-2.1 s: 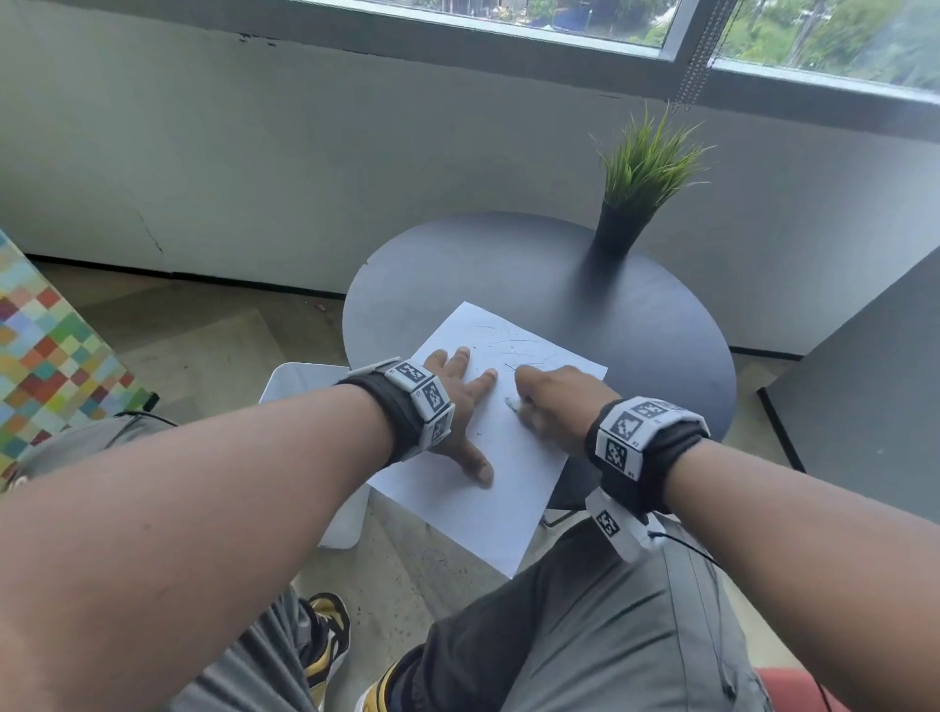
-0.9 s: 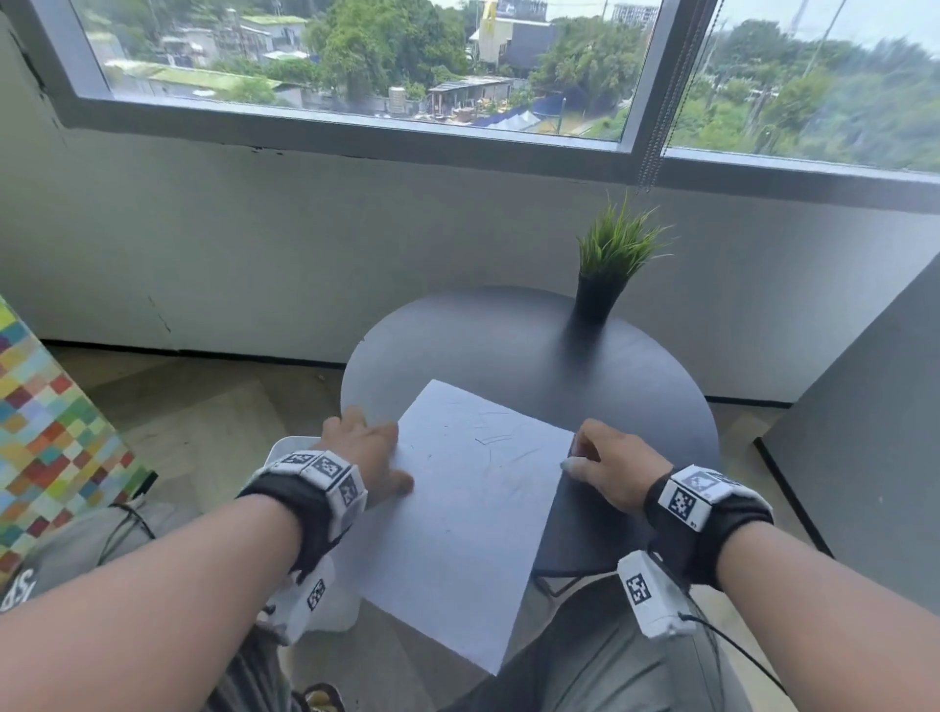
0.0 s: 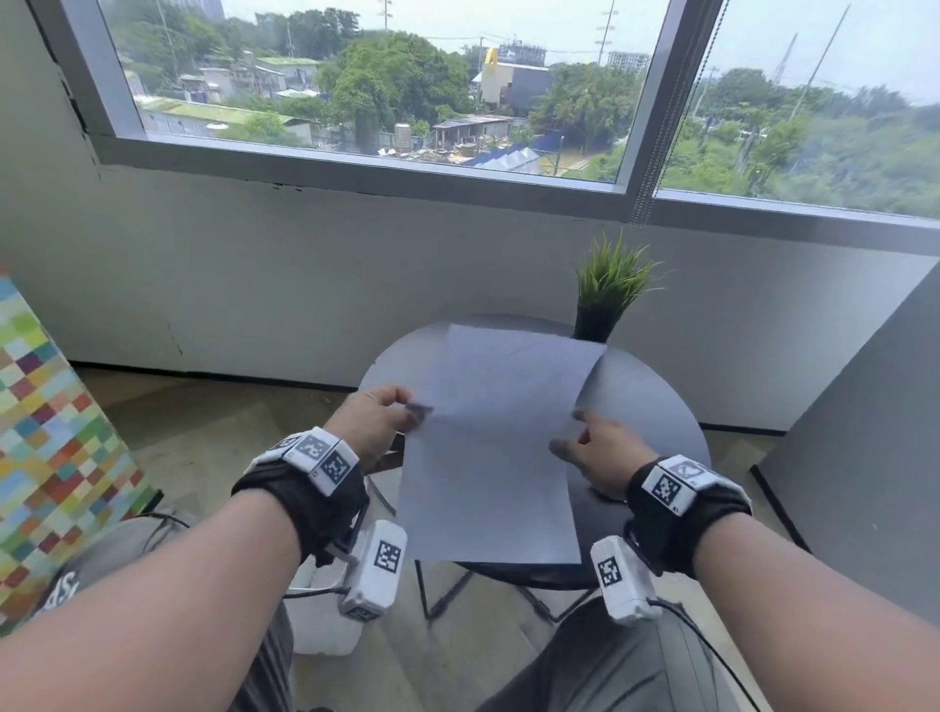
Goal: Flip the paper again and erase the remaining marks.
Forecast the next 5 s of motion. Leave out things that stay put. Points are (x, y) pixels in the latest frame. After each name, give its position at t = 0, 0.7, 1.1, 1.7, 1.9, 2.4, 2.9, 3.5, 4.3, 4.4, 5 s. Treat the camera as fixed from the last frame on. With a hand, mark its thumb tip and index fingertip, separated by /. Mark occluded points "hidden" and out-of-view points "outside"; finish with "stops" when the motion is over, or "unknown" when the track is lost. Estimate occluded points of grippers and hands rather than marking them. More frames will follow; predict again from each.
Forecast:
white paper sheet with pencil marks: (496, 443) (503, 381) (482, 499) (480, 500) (478, 523) stops
small white eraser: hidden (608, 487) (604, 484) (523, 470) (507, 464) (498, 477) (500, 469) hidden hidden hidden hidden
left hand: (428, 413)/(422, 409) (433, 400)/(442, 393) (420, 482)/(407, 465) (504, 528)/(477, 448) (490, 556)/(487, 455) (488, 553)/(483, 445) (487, 559)/(485, 446) (485, 563)/(496, 449) stops
right hand: (550, 441)/(574, 414) (597, 408)/(599, 410) (604, 488)/(598, 483) (524, 466)/(523, 468) (505, 462)/(508, 461) (493, 479)/(495, 477) (505, 469)/(506, 469) (513, 496)/(510, 490) (521, 472)/(527, 466) (515, 491)/(514, 474) (525, 472)/(524, 464)

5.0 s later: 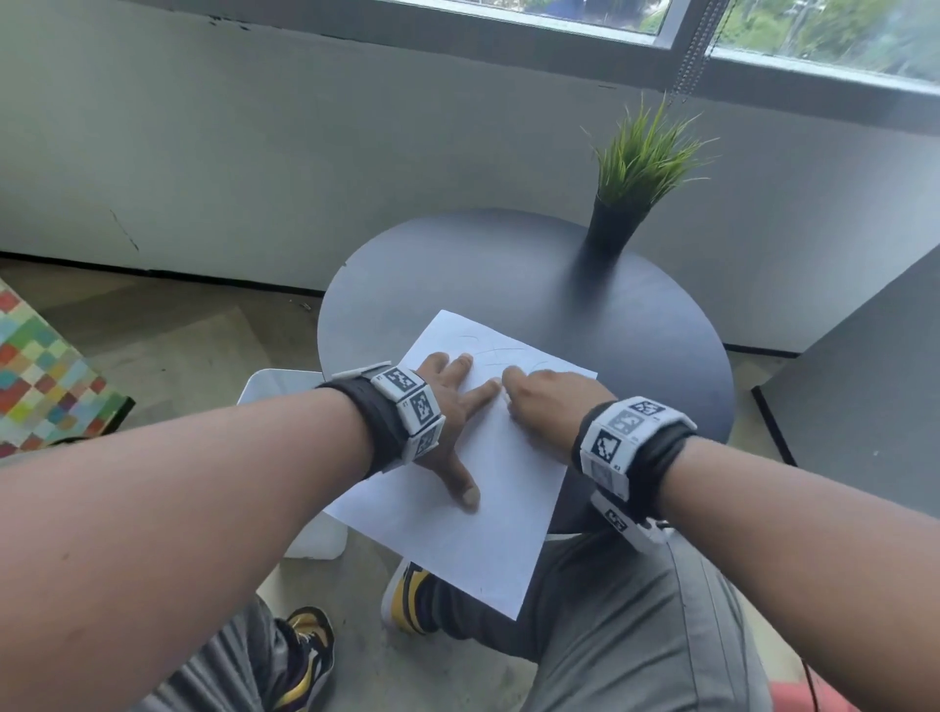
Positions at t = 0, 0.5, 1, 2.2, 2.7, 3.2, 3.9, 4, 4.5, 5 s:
small white eraser: hidden hidden hidden hidden hidden (554, 415) (534, 414) (544, 406) hidden hidden
left hand: (473, 503)/(496, 374) (473, 504)/(496, 374) (472, 504)/(497, 373) (509, 494)/(495, 370) (509, 497)/(494, 371) (515, 492)/(491, 393) (517, 498)/(530, 384) (516, 497)/(531, 381) (516, 499)/(537, 384) (517, 500)/(538, 385)
right hand: (521, 401)/(521, 391) (516, 429)/(501, 403) (508, 468)/(485, 451) (508, 413)/(512, 400) (510, 451)/(499, 433) (555, 406)/(561, 404) (538, 416)/(542, 415) (547, 404)/(549, 404) (530, 460)/(532, 464) (553, 421)/(551, 424)

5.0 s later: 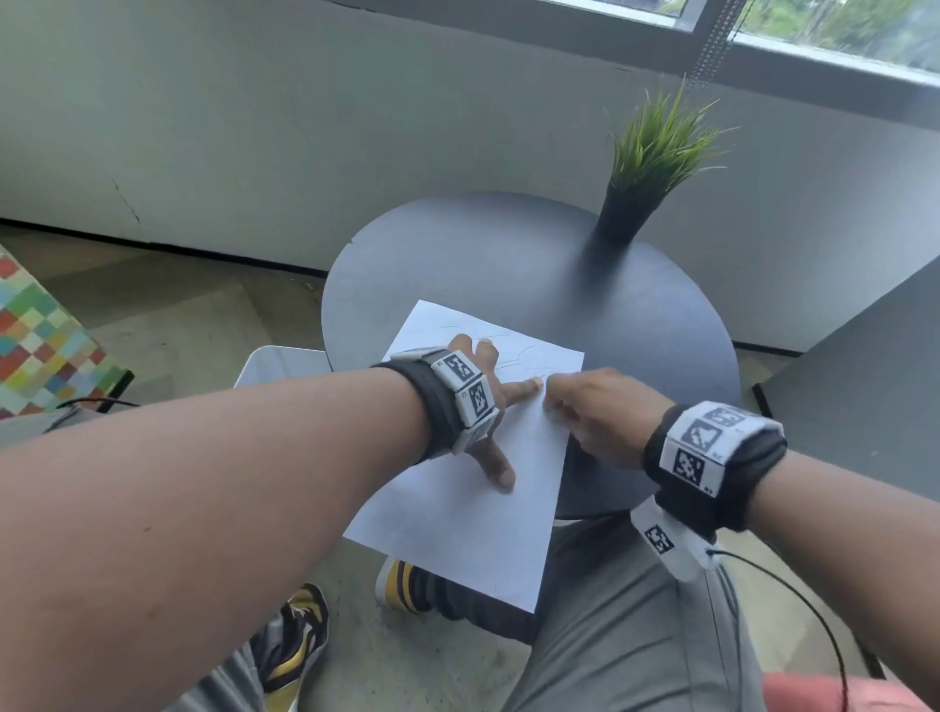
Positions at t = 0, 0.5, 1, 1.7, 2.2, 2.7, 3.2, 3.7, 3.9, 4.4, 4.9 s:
white paper sheet with pencil marks: (472, 442) (470, 439) (466, 442) (464, 447) (520, 284) (503, 276) (467, 418) (493, 430) (524, 418) (544, 444) (533, 448)
small white eraser: hidden hidden (588, 382) (623, 394) (623, 394) (623, 394) (613, 383) (564, 347) (500, 352) (488, 373) (452, 376)
left hand: (519, 484)/(544, 371) (519, 484)/(543, 370) (513, 471)/(518, 375) (381, 401)/(365, 408) (394, 263)/(383, 270) (385, 290)/(372, 304) (386, 386)/(351, 385) (439, 406)/(420, 354) (451, 414)/(435, 369) (443, 416)/(455, 350) (446, 438)/(459, 357)
right hand: (557, 407)/(555, 410) (550, 430)/(544, 434) (592, 379)/(597, 383) (524, 451)/(520, 407) (631, 291)/(636, 289) (621, 288)/(627, 302) (610, 393)/(599, 381) (557, 351)/(549, 354) (495, 353)/(490, 348) (481, 376)/(482, 374) (458, 372)/(462, 374)

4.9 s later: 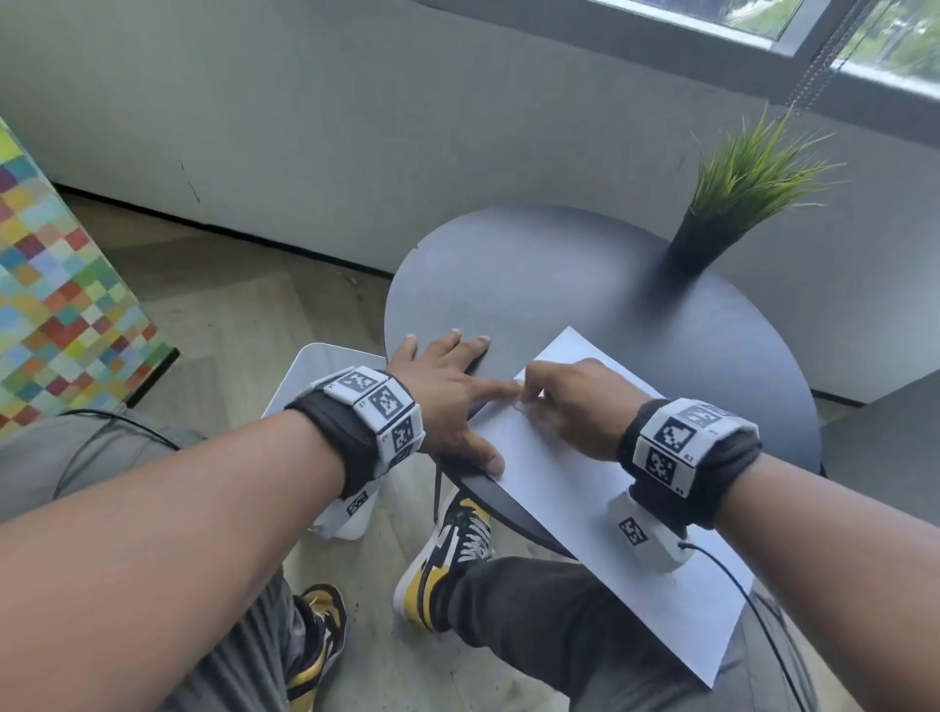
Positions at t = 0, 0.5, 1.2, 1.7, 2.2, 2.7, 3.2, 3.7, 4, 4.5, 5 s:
white paper sheet with pencil marks: (599, 492) (601, 494) (603, 496) (602, 496) (601, 502) (602, 506) (603, 509) (601, 509) (596, 519) stops
small white eraser: (521, 405) (499, 438) (537, 391) (518, 427) (555, 386) (519, 442) (561, 391) (565, 394) (531, 432) (546, 416) (555, 417)
left hand: (508, 469)/(524, 382) (506, 471)/(526, 378) (507, 474)/(533, 372) (503, 471)/(540, 371) (501, 470)/(547, 369) (500, 471)/(550, 371) (500, 472)/(553, 368) (514, 465)/(555, 366) (530, 488)/(560, 372) stops
right hand: (525, 400)/(527, 401) (506, 432)/(503, 432) (534, 386)/(538, 388) (515, 424)/(533, 421) (550, 383)/(563, 383) (514, 441)/(537, 437) (560, 384)/(576, 386) (559, 388)/(575, 390) (531, 423)/(536, 421) (550, 417)/(543, 405) (557, 416)/(564, 412)

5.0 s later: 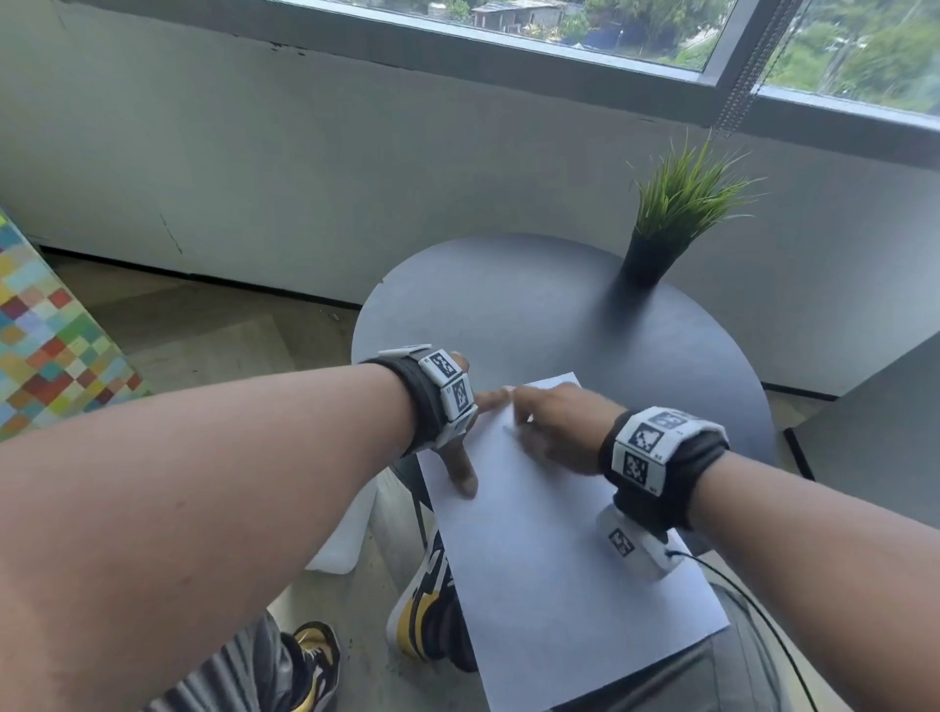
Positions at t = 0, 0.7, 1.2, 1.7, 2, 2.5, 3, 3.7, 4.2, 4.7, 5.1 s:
white paper sheet with pencil marks: (555, 529) (542, 528) (540, 528) (531, 528) (527, 527) (520, 518) (519, 516) (505, 514) (491, 508) (484, 506) (484, 506)
small white eraser: (513, 430) (517, 439) (524, 427) (517, 432) (506, 446) (534, 419) (494, 457) (510, 450) (530, 425) (500, 466) (505, 496)
left hand: (488, 496)/(520, 382) (501, 495)/(519, 376) (496, 504)/(520, 385) (484, 500)/(514, 395) (482, 502)/(510, 408) (494, 507)/(510, 391) (488, 504)/(512, 392) (493, 506)/(518, 402) (500, 508)/(517, 394) (493, 509)/(520, 388) (491, 523)/(519, 391)
right hand: (517, 429)/(524, 425) (528, 438)/(529, 428) (529, 421)/(533, 411) (516, 428)/(525, 427) (513, 445)/(507, 422) (534, 415)/(550, 415) (503, 456)/(504, 447) (522, 453)/(517, 446) (529, 420)/(540, 417) (517, 467)/(511, 460) (520, 501)/(519, 493)

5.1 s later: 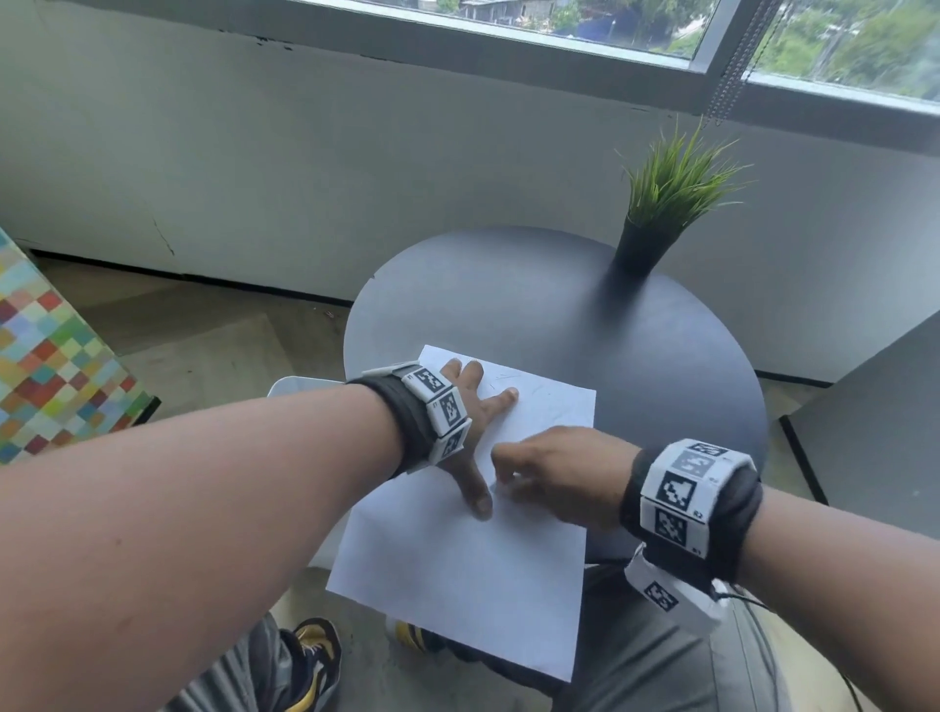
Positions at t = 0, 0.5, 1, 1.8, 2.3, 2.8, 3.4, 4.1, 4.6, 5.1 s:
small white eraser: (499, 487) (538, 422) (501, 497) (513, 419) (513, 437) hidden hidden hidden hidden hidden
left hand: (486, 514)/(512, 383) (485, 512)/(516, 386) (488, 526)/(515, 386) (485, 522)/(507, 385) (485, 522)/(504, 384) (486, 525)/(503, 384) (498, 520)/(504, 400) (491, 524)/(499, 388) (493, 522)/(502, 387) (498, 526)/(517, 397)
right hand: (514, 492)/(513, 484) (535, 419)/(551, 414) (515, 499)/(516, 487) (520, 415)/(518, 408) (510, 432)/(512, 430) (521, 473)/(528, 465) (509, 489)/(509, 476) (513, 504)/(512, 501) (514, 439)/(512, 433) (543, 482)/(538, 474)

